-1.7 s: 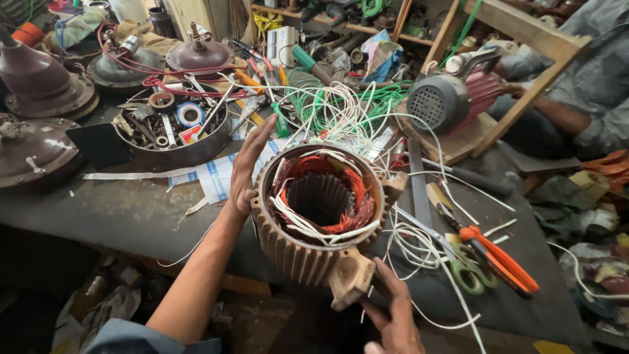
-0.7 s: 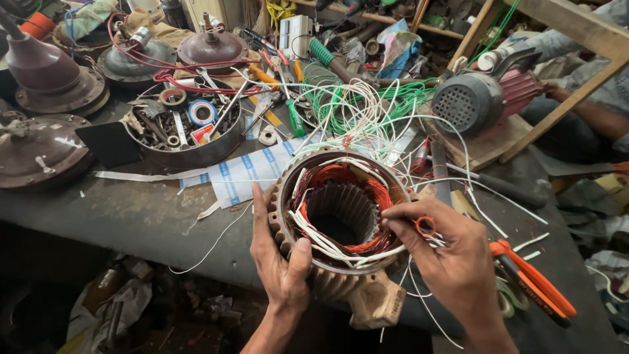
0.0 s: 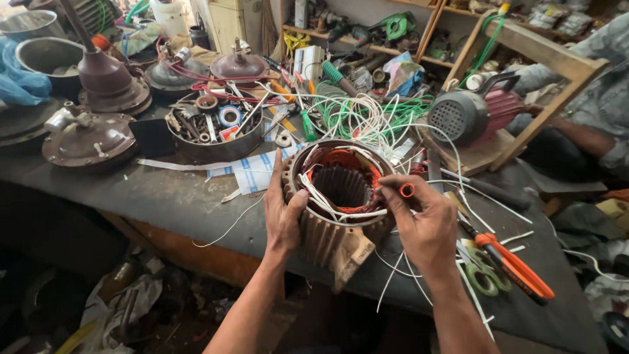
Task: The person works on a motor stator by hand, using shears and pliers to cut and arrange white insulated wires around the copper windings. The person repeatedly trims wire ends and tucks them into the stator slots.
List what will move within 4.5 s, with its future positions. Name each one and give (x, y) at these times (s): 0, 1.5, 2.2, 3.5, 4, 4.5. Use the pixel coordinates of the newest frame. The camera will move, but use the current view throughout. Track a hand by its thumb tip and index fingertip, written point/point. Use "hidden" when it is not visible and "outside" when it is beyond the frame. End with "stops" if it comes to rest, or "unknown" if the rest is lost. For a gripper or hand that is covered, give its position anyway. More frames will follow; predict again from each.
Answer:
left hand: (305, 193)/(277, 151) (311, 190)/(273, 149) (390, 202)/(401, 146) (372, 170)/(379, 123) (376, 174)/(379, 116) (378, 177)/(385, 113)
right hand: (385, 189)/(383, 177) (405, 200)/(419, 198) (403, 198)/(411, 184) (411, 200)/(415, 185) (377, 171)/(384, 155) (404, 165)/(404, 147)

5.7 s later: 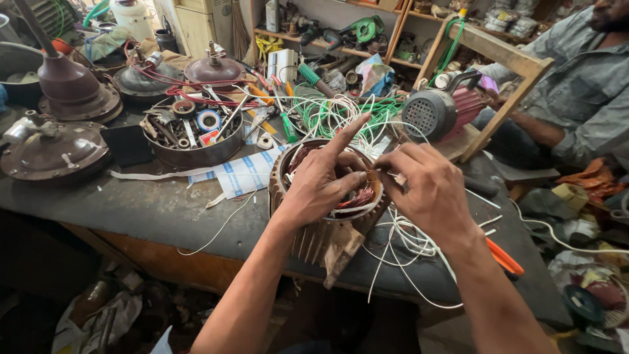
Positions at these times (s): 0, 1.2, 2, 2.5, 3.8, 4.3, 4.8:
left hand: (362, 180)/(365, 110) (362, 195)/(383, 126) (360, 174)/(365, 120) (345, 177)/(343, 137) (357, 196)/(351, 139) (358, 183)/(365, 138) (357, 185)/(365, 143)
right hand: (377, 177)/(381, 164) (390, 189)/(389, 177) (406, 179)/(406, 168) (404, 176)/(395, 165) (377, 175)/(372, 164) (382, 179)/(374, 166) (392, 175)/(382, 168)

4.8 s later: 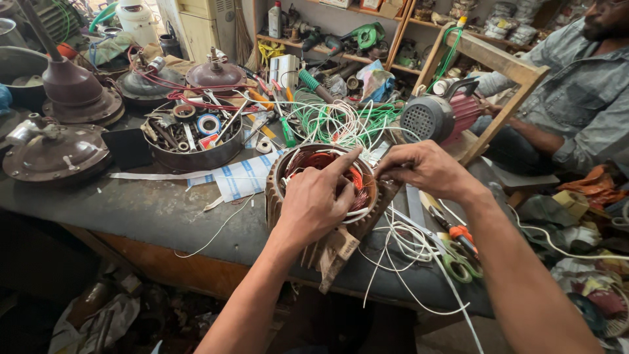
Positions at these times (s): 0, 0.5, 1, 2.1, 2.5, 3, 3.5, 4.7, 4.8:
green-handled shears: (444, 252) (444, 252) (444, 252) (444, 252) (444, 252) (444, 252) (444, 252) (437, 246) (433, 238)
orange-handled pliers: (462, 236) (462, 236) (462, 236) (462, 236) (462, 236) (462, 236) (459, 232) (478, 246) (478, 246)
left hand: (351, 188)/(358, 147) (355, 201)/(365, 151) (361, 200)/(365, 149) (374, 175)/(388, 121) (374, 170)/(397, 123) (387, 173)/(398, 122) (370, 173)/(389, 122) stops
right hand: (386, 179)/(376, 173) (383, 176)/(372, 170) (385, 174)/(370, 166) (388, 170)/(382, 160) (393, 166)/(388, 154) (399, 169)/(392, 156) (457, 236)/(461, 226) (444, 273)/(432, 241) (442, 259)/(429, 230)

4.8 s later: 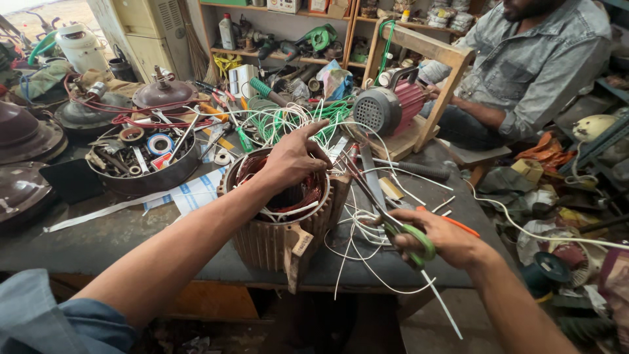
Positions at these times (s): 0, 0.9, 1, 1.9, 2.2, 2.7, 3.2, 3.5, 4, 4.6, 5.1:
green-handled shears: (389, 222) (373, 204) (372, 204) (377, 207) (409, 276) (402, 326) (413, 345) (381, 337) (407, 301) (404, 330) (409, 329)
left hand: (323, 167)/(327, 118) (321, 166)/(316, 109) (322, 165)/(314, 108) (322, 165)/(316, 115) (325, 163)/(327, 118) (398, 329)/(386, 275) outside/(440, 345) (392, 352)/(401, 319) (380, 328)/(375, 248) (331, 273)/(327, 215) (319, 195)/(307, 137)
right hand: (396, 240)/(387, 216) (361, 220)/(367, 199) (359, 220)/(366, 196) (362, 222)/(367, 199) (394, 292)/(398, 262) (405, 353)/(392, 330) (405, 336)/(390, 317) outside/(402, 330) (386, 325)/(381, 305) (392, 322)/(393, 300) (403, 323)/(413, 294)

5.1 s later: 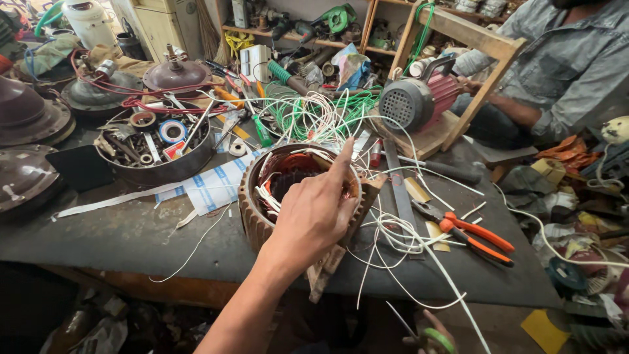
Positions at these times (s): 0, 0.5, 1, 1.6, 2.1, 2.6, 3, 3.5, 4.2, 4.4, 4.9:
green-handled shears: (427, 336) (440, 310) (409, 225) (401, 193) (446, 222) (384, 204) (447, 219) (379, 206) (384, 210) (468, 244) (438, 253)
left hand: (354, 203)/(345, 138) (343, 207)/(348, 148) (345, 229)/(345, 166) (343, 209)/(362, 142) (340, 210)/(371, 143) (341, 211)/(376, 145) (341, 213)/(375, 141) (342, 213)/(372, 139) (343, 215)/(370, 138) (347, 213)/(374, 142) (345, 210)/(363, 151)
right hand: (419, 328)/(432, 299) (433, 317)/(471, 284) (371, 234)/(427, 192) (359, 203)/(409, 152) (393, 249)/(420, 182) (359, 220)/(390, 169) (403, 243)/(436, 176) (366, 233)/(385, 180) (366, 234)/(391, 187) (445, 254)/(472, 200) (431, 224)/(411, 207)

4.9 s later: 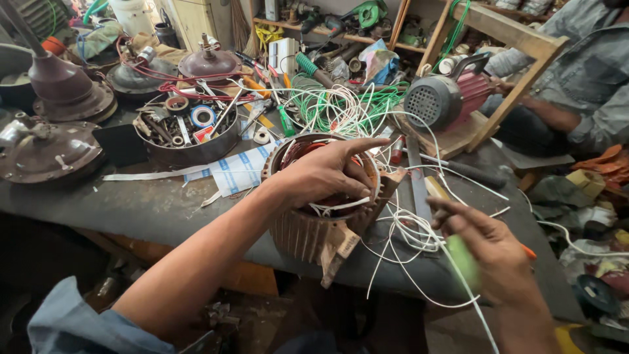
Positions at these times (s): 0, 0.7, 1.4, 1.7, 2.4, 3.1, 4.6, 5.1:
green-handled shears: (455, 248) (401, 232) (395, 231) (450, 222) (417, 231) (409, 238) (442, 195) (414, 208)
left hand: (364, 197)/(386, 141) (370, 195)/(384, 123) (367, 196)/(375, 118) (368, 196)/(375, 117) (368, 196)/(378, 117) (368, 196)/(377, 117) (365, 199)/(395, 126) (361, 199)/(395, 124)
right hand: (450, 218)/(431, 201) (401, 198)/(393, 183) (394, 208)/(390, 191) (450, 191)/(447, 174) (428, 199)/(421, 184) (413, 208)/(408, 190) (411, 203)/(442, 170) (398, 232)/(422, 180)

